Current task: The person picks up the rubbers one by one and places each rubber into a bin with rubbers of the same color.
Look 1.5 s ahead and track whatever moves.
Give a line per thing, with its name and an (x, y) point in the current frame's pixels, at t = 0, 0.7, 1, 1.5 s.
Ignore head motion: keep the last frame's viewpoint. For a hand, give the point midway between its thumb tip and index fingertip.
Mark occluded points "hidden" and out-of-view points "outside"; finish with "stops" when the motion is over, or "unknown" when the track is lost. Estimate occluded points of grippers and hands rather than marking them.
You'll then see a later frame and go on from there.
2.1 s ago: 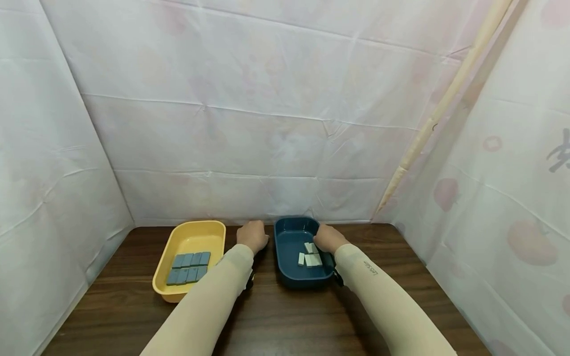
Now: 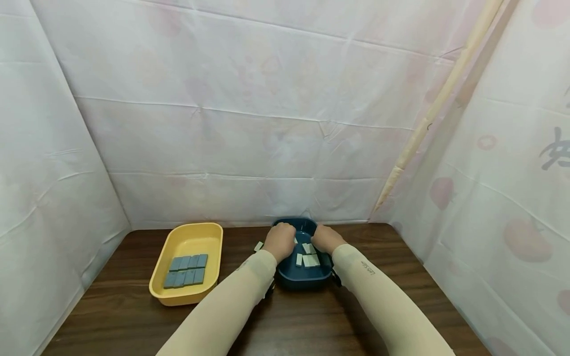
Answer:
left hand: (293, 244) (299, 251) (299, 253) unknown

